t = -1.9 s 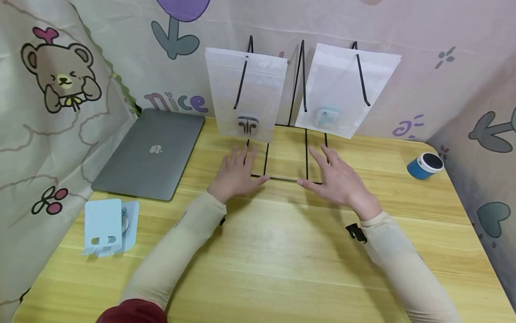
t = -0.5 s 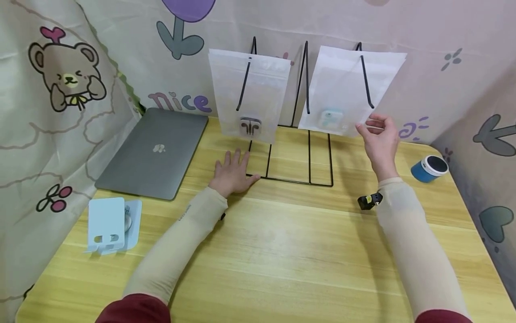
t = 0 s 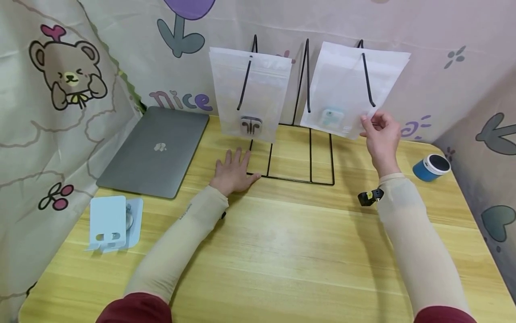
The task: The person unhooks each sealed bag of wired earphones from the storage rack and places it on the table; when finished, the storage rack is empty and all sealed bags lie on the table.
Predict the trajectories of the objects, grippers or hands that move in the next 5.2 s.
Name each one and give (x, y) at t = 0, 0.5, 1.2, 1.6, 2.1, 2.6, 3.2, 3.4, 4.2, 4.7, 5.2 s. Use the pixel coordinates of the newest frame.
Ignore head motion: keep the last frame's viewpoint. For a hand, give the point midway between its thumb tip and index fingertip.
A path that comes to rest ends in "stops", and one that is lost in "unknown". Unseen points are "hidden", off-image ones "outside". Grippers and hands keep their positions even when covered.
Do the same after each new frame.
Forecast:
white sealed bag with light blue earphones: (352, 92) (354, 93) (360, 120) (364, 143) (367, 159) (380, 168) (377, 174) (375, 178) (372, 183) stops
right hand: (362, 115) (364, 117) (375, 139) (386, 150) (392, 170) (406, 181) (403, 185) (401, 187) (397, 190) (398, 190) (401, 186)

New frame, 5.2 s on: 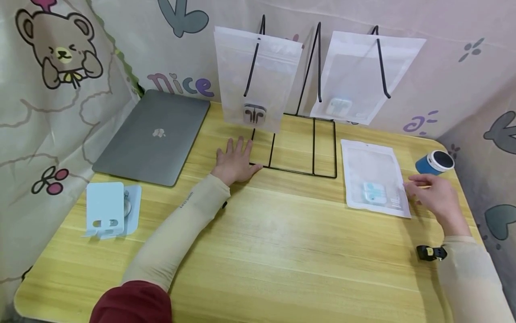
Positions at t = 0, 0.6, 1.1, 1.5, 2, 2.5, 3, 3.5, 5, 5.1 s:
white sealed bag with light blue earphones: (364, 78) (364, 78) (364, 78) (364, 78) (365, 78) (368, 81) (371, 95) (376, 113) (362, 177) (353, 191)
right hand: (405, 182) (386, 146) (385, 113) (375, 103) (373, 103) (378, 104) (381, 119) (390, 136) (392, 201) (386, 212)

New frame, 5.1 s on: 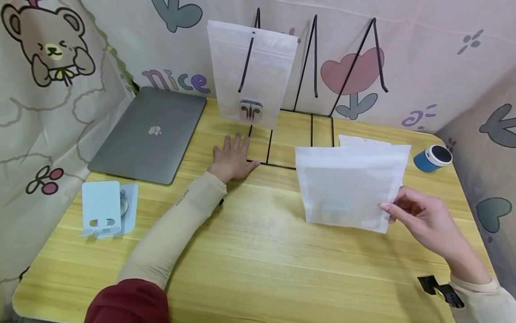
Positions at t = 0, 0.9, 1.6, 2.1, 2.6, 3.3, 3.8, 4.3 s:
white sealed bag with light blue earphones: (350, 188) (354, 262) (370, 262) (377, 260) (383, 259) stops
right hand: (384, 209) (382, 270) (402, 276) (410, 274) (412, 273) (414, 224) (363, 174) (334, 162)

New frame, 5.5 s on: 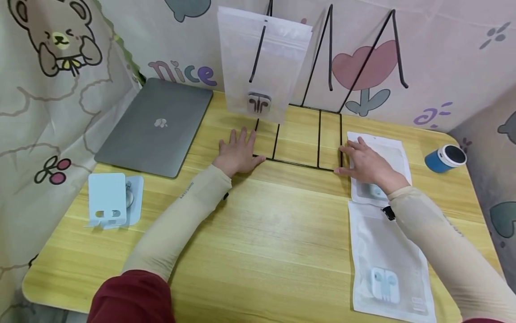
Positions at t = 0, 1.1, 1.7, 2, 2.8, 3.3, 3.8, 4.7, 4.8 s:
white sealed bag with dark gray earphones: (262, 66) (263, 66) (261, 68) (260, 79) (260, 102) (258, 118) (254, 132) (294, 193) (297, 198)

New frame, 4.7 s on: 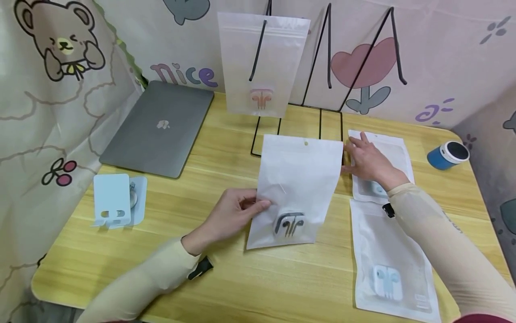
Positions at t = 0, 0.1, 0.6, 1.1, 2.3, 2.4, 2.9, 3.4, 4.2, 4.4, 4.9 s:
white sealed bag with dark gray earphones: (294, 192) (297, 197) (299, 214) (307, 223) (319, 226) stops
white sealed bag with pink earphones: (261, 66) (261, 66) (261, 66) (261, 66) (261, 66) (261, 66) (261, 66) (265, 66) (260, 72) (258, 81) (250, 119)
left hand: (265, 206) (269, 209) (273, 217) (285, 221) (273, 198) (262, 175) (213, 88) (228, 77) (226, 86) (225, 94) (216, 134)

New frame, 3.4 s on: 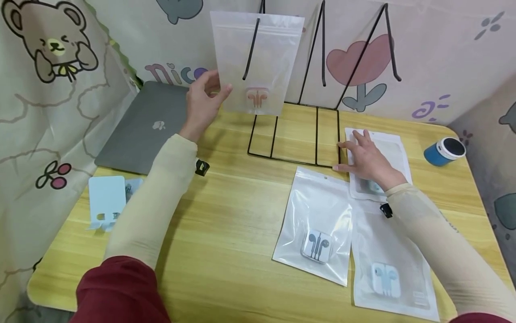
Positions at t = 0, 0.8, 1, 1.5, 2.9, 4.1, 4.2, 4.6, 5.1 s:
white sealed bag with pink earphones: (256, 65) (250, 71) (249, 81) (241, 119) (247, 210) (248, 211) (248, 211) (244, 210) (243, 210)
left hand: (223, 76) (220, 86) (219, 94) (210, 134) (221, 206) (211, 203) (209, 203) (206, 201) (200, 193)

